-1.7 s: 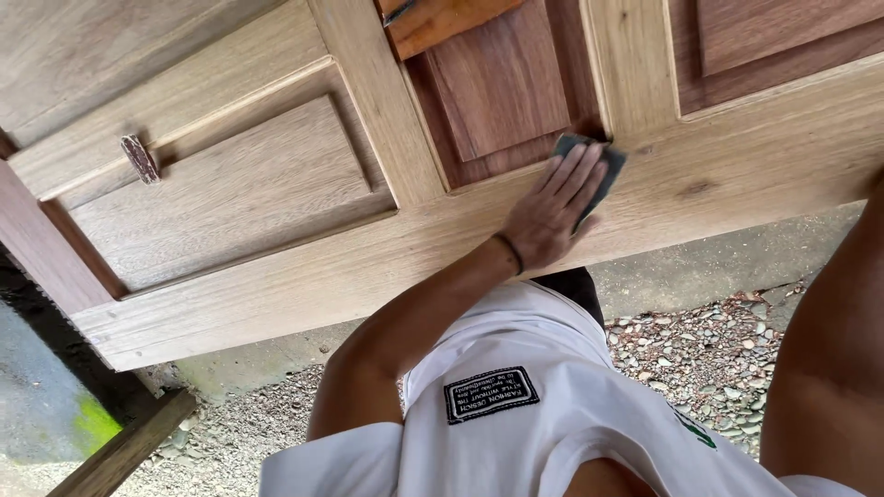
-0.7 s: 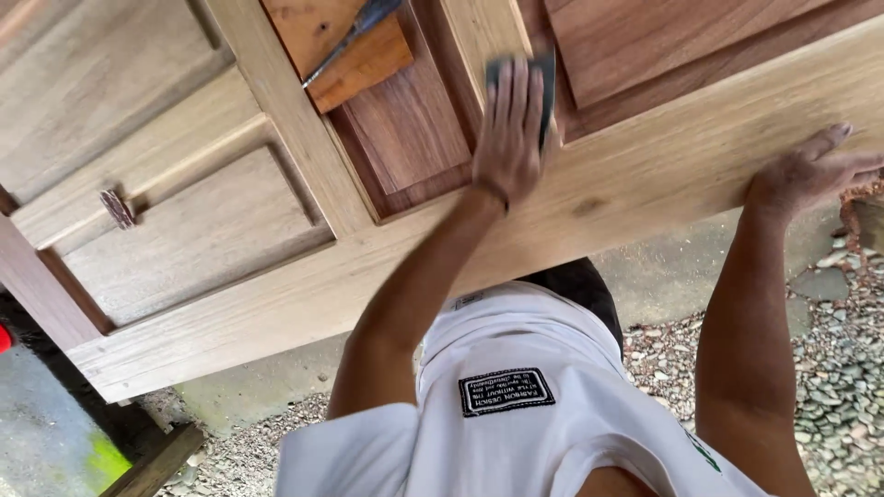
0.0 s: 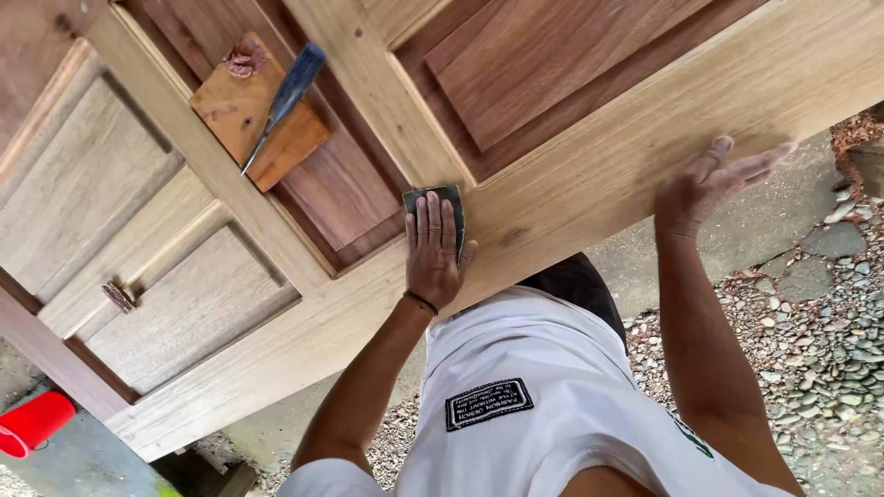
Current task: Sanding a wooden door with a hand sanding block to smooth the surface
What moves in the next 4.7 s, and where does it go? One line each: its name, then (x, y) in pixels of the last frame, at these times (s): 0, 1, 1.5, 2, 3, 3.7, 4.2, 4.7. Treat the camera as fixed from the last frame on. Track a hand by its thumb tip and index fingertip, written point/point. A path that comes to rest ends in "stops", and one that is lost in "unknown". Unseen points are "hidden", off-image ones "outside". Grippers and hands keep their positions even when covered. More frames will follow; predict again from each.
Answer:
dark gray sanding block: (434, 218) (624, 149) (430, 258) (597, 195) (598, 207) outside outside outside
left hand: (479, 241)/(451, 200) (644, 188)/(663, 127) (479, 270)/(453, 236) (610, 241)/(614, 200) (642, 224)/(617, 182) outside outside outside
right hand: (732, 140)/(794, 146) outside unknown

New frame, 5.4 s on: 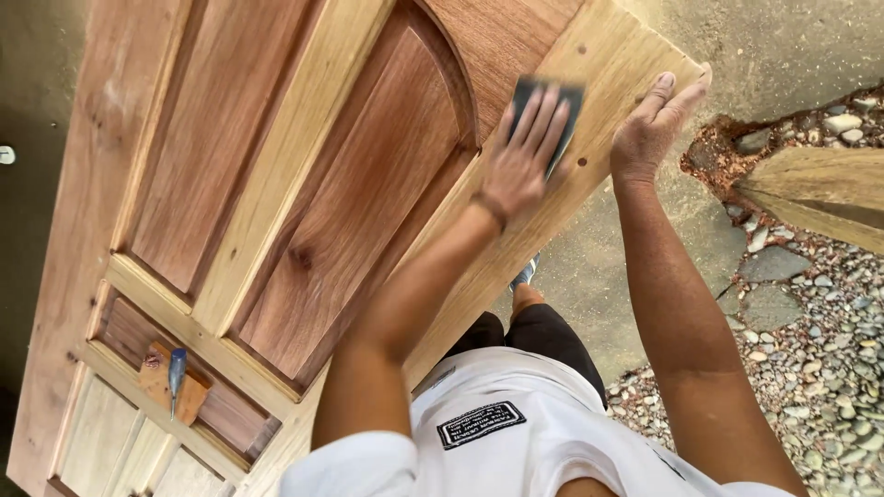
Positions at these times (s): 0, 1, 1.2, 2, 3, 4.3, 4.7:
dark gray sanding block: (544, 117) (465, 294) (559, 170) (440, 331) (526, 236) (295, 420) (466, 207)
left hand: (572, 154)/(564, 101) (496, 320)/(488, 281) (586, 212)/(589, 161) (466, 362)/(473, 333) (551, 276)/(563, 237) (333, 422)/(308, 409) (488, 249)/(488, 208)
right hand: (671, 79)/(713, 73) (689, 85)/(709, 66) (685, 85)/(709, 64) (623, 337)/(607, 354) (644, 251)/(619, 255) (536, 321)/(529, 314) (552, 181)/(586, 132)

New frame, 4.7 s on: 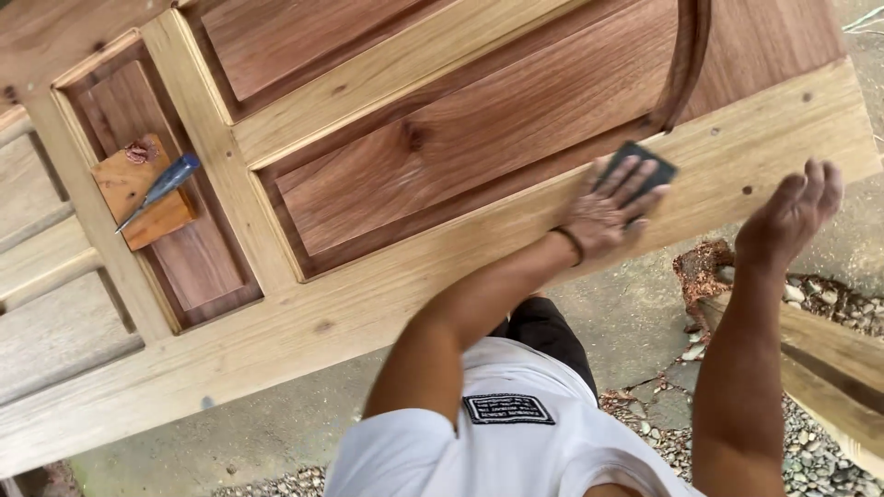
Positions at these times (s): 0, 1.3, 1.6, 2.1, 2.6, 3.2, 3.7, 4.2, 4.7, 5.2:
dark gray sanding block: (635, 175) (278, 186) (450, 103) (398, 116) (643, 1) (424, 149) (618, 82) (491, 162) (450, 191) (566, 146)
left hand: (634, 223)/(653, 187) (323, 196)/(297, 171) (487, 137)/(472, 98) (440, 152)/(427, 110) (659, 58)/(666, 6) (451, 187)/(447, 145) (623, 132)/(643, 93) (492, 207)/(514, 178) (461, 227)/(479, 200) (563, 190)/(585, 165)

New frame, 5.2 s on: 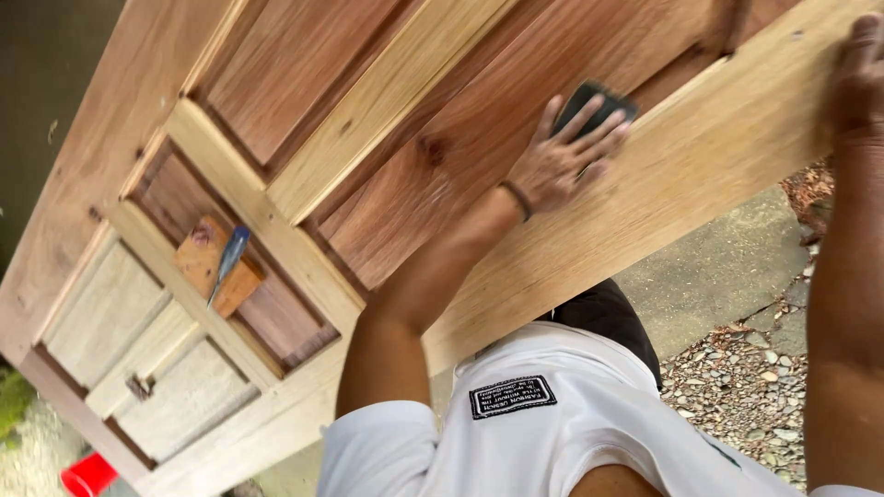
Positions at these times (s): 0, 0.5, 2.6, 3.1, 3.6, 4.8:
dark gray sanding block: (594, 117) (539, 165) (402, 294) (463, 243) (541, 204) (436, 274)
left hand: (602, 167)/(621, 132) (560, 200)/(571, 165) (398, 303)/(415, 300) (398, 321)/(396, 321) (391, 329)/(363, 328) (381, 334)/(355, 331)

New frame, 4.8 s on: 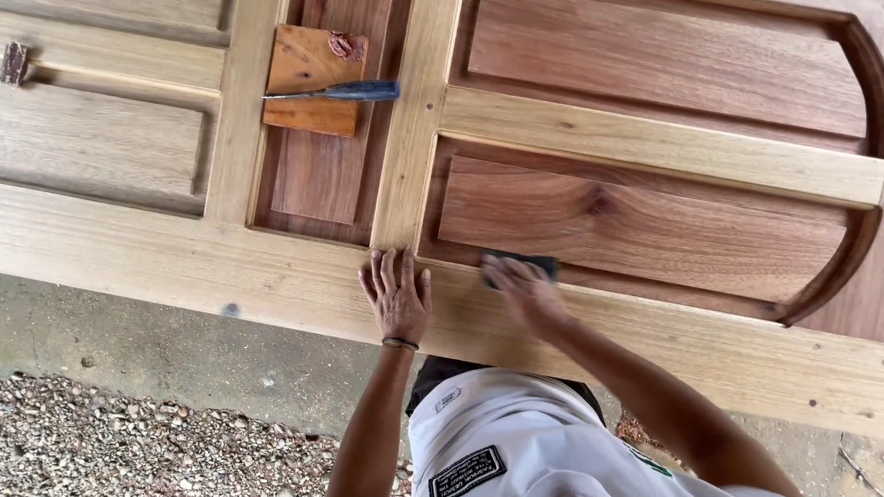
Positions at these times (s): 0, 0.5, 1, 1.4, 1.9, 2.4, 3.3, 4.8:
dark gray sanding block: (521, 269) (464, 256) (517, 269) (536, 274) (535, 271) (475, 283) (439, 283) (734, 370)
left hand: (426, 271)/(410, 246) (413, 267)/(401, 247) (413, 269)/(396, 247) (409, 272)/(392, 249) (424, 269)/(421, 251) (443, 351)/(434, 376) (325, 292)/(282, 286) (415, 277)/(402, 269)
right hand: (499, 287)/(485, 270) (442, 266)/(429, 247) (504, 289)/(489, 267) (527, 295)/(507, 279) (511, 280)/(503, 258) (463, 315)/(435, 292) (424, 300)/(399, 291) (707, 367)/(720, 343)

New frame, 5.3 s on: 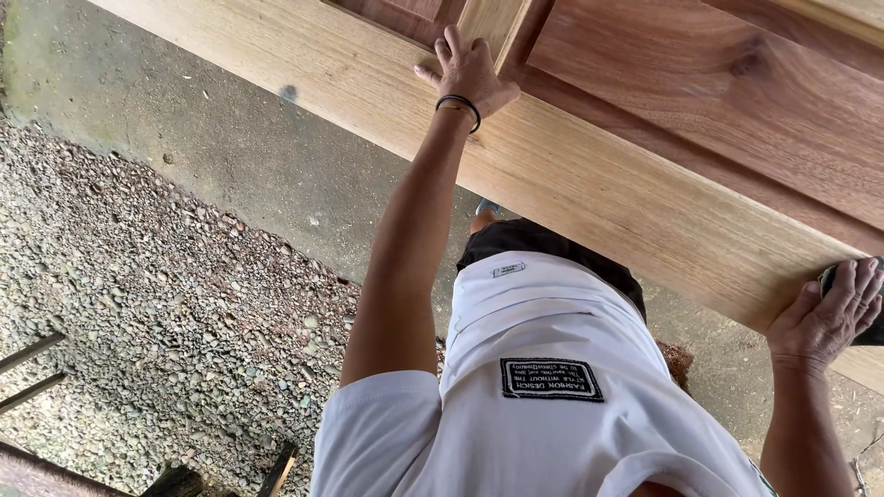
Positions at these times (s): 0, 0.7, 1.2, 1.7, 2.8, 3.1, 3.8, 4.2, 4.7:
dark gray sanding block: (854, 297) (839, 287) (613, 176) (773, 264) outside (861, 310) (322, 20) (499, 132) (344, 25)
left hand: (504, 91)/(485, 70) (477, 77)/(486, 74) (551, 114)/(525, 69) (622, 217)/(642, 181) (576, 164)/(565, 117) (456, 113)/(433, 73) (209, 28)/(181, 15) (208, 18)/(170, 4) outside
right hand: (817, 284)/(848, 263) (791, 275)/(809, 254) (576, 201)/(568, 163) (726, 253)/(751, 223) outside (832, 287)/outside (307, 61)/(287, 24) (470, 159)/(475, 128) (329, 56)/(309, 21)

